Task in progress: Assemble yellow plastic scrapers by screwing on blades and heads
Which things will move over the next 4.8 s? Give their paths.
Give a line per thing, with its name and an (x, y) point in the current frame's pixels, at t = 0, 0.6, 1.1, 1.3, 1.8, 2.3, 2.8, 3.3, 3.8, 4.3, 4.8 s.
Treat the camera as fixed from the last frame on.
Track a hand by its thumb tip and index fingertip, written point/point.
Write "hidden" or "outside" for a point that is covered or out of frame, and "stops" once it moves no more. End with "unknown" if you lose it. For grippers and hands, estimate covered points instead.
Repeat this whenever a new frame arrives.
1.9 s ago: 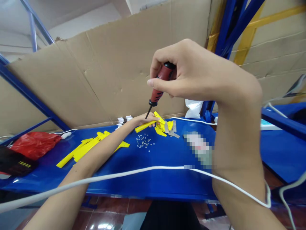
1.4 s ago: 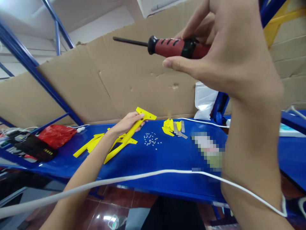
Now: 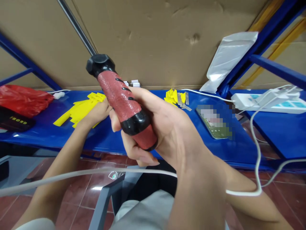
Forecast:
red and black screwdriver: hidden hidden (227, 49) (249, 59) (245, 63) (234, 66) (235, 67) (236, 66) (232, 67) stops
yellow plastic scraper handle: hidden (104, 117) (104, 117) (104, 117) (104, 117) (104, 117) (104, 117) (104, 117) (103, 117) (105, 117) (117, 106)

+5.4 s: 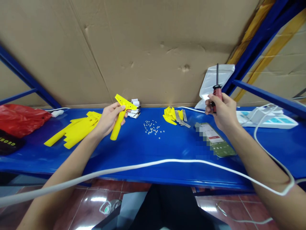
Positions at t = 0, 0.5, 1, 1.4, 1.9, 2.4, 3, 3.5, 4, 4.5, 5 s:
red and black screwdriver: (217, 92) (187, 104) (178, 110) (180, 111) (182, 109) (194, 96) (177, 107) (164, 122) (174, 114) (172, 117) (185, 104)
yellow plastic scraper handle: (120, 119) (124, 128) (129, 134) (130, 134) (129, 135) (130, 137) (142, 143) (140, 149) (137, 147) stops
metal scraper blade: hidden hidden hidden hidden hidden (182, 99) (167, 114) (159, 130) (154, 128) stops
left hand: (127, 107)/(126, 107) (133, 113)/(133, 113) (141, 120)/(140, 123) (142, 120)/(139, 125) (143, 120)/(140, 124) (144, 121)/(143, 125) (160, 129)/(157, 132) (161, 133)/(161, 134) (157, 130)/(155, 132) stops
right hand: (207, 96)/(210, 98) (182, 111)/(186, 111) (174, 119)/(179, 114) (175, 119)/(182, 115) (178, 117)/(181, 115) (179, 102)/(186, 102) (166, 112)/(167, 110) (154, 127)/(169, 130) (164, 115)/(173, 120) (169, 122)/(172, 121) (170, 106)/(174, 103)

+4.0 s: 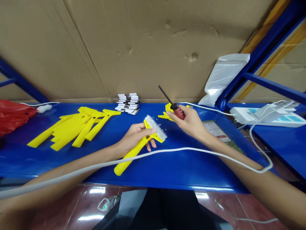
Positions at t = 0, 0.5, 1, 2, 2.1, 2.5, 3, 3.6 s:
red and black screwdriver: (177, 111) (174, 114) (192, 99) (203, 94) (194, 99) (169, 112) (163, 120) (224, 109)
yellow plastic scraper handle: (137, 149) (135, 149) (135, 149) (137, 149) (138, 150) (140, 150) (142, 146) (137, 135)
metal scraper blade: (156, 128) (153, 125) (154, 127) (156, 128) (156, 128) (159, 129) (157, 125) (152, 116)
yellow plastic head plate: hidden hidden (174, 100) (185, 99) (176, 106) (147, 120) (150, 121) (142, 112)
left hand: (160, 130)/(157, 131) (157, 127)/(155, 129) (159, 129)/(155, 131) (159, 129)/(158, 132) (158, 129)/(159, 131) (155, 127)/(157, 124) (155, 122)/(155, 122) (141, 114)/(147, 113)
right hand: (167, 112)/(176, 118) (171, 119)/(174, 118) (175, 102)/(178, 99) (184, 94)/(194, 99) (174, 100)/(182, 101) (152, 116)/(163, 116) (148, 125)/(167, 129) (212, 116)/(223, 115)

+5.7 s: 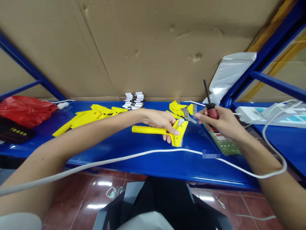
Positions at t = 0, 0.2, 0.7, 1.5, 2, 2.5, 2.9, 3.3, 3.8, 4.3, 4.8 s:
red and black screwdriver: (212, 112) (211, 113) (214, 113) (217, 110) (220, 108) (220, 108) (221, 109) (220, 109) (219, 110) stops
yellow plastic scraper handle: (159, 131) (166, 129) (169, 128) (172, 130) (173, 134) (174, 131) (172, 133) (172, 130) (171, 133) (172, 132) (173, 134)
metal scraper blade: (181, 123) (191, 126) (197, 132) (200, 132) (203, 133) (204, 130) (202, 128) (202, 131) (202, 132) (200, 128) (202, 130)
yellow plastic head plate: (182, 133) (190, 135) (193, 132) (194, 128) (196, 129) (194, 118) (196, 126) stops
left hand: (176, 139)/(184, 127) (181, 138)/(195, 127) (186, 135)/(192, 129) (199, 138)/(191, 134) (202, 140)/(195, 135) (203, 130)/(196, 127) (203, 137)/(196, 131) (205, 132)/(197, 132) (203, 137)/(195, 135) (201, 137)/(195, 133) (205, 138)/(198, 134)
right hand: (193, 115)/(205, 117) (191, 120)/(205, 119) (193, 119)/(206, 117) (194, 120)/(210, 114) (194, 118)/(210, 113) (195, 119)/(208, 113) (197, 119)/(211, 112) (195, 120)/(211, 112) (194, 121)/(209, 114) (194, 124)/(208, 117) (194, 124)/(208, 116)

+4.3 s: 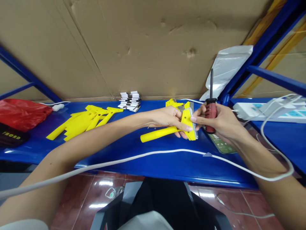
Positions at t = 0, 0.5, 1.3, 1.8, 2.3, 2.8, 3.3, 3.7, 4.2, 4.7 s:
red and black screwdriver: (211, 108) (211, 109) (204, 105) (173, 102) (172, 117) (175, 113) (178, 108) (171, 115) (164, 125) (164, 126)
yellow plastic scraper handle: (166, 132) (167, 134) (160, 129) (140, 126) (134, 124) (135, 127) (136, 129) (139, 139) stops
metal scraper blade: (195, 127) (196, 128) (171, 106) (147, 102) (137, 99) (140, 101) (145, 105) (153, 116) stops
yellow plastic head plate: (189, 123) (190, 124) (169, 110) (146, 106) (136, 104) (139, 105) (143, 109) (151, 120) (149, 121) (148, 121)
left hand: (195, 136)/(190, 132) (199, 137)/(193, 133) (175, 112)/(176, 113) (148, 108)/(148, 112) (137, 108)/(139, 109) (140, 109)/(141, 110) (145, 112)/(143, 115) (152, 120)/(151, 124) (154, 123)/(153, 126) (152, 122)/(154, 125)
right hand: (188, 123)/(202, 115) (188, 123)/(202, 114) (176, 121)/(193, 111) (153, 109)/(168, 107) (162, 124)/(169, 124) unknown

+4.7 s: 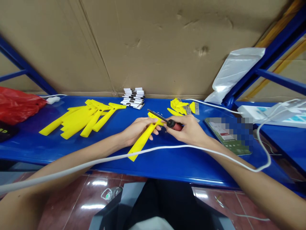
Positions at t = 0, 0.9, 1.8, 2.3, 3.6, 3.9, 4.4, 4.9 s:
red and black screwdriver: (173, 125) (175, 122) (189, 109) (175, 121) (179, 116) (179, 116) (184, 114) (183, 114)
yellow plastic scraper handle: (144, 139) (142, 127) (145, 140) (145, 145) (152, 125) (154, 124) (144, 132) (139, 123)
metal scraper blade: (158, 115) (152, 100) (166, 121) (173, 135) (172, 124) (174, 126) (167, 113) (161, 100)
yellow plastic head plate: (155, 119) (150, 104) (163, 123) (166, 131) (166, 121) (168, 120) (161, 112) (158, 105)
left hand: (158, 120)/(160, 123) (153, 106)/(148, 112) (165, 125)/(161, 130) (169, 133)/(164, 138) (160, 129)/(160, 113) (155, 131)/(169, 129) (159, 118)/(160, 113) (152, 108)/(149, 103)
right hand: (167, 127)/(170, 131) (162, 130)/(167, 129) (171, 107)/(176, 111) (159, 124)/(163, 126) (163, 116)/(168, 120) (163, 115)/(169, 120) (170, 103)/(173, 111) (173, 108)/(181, 108)

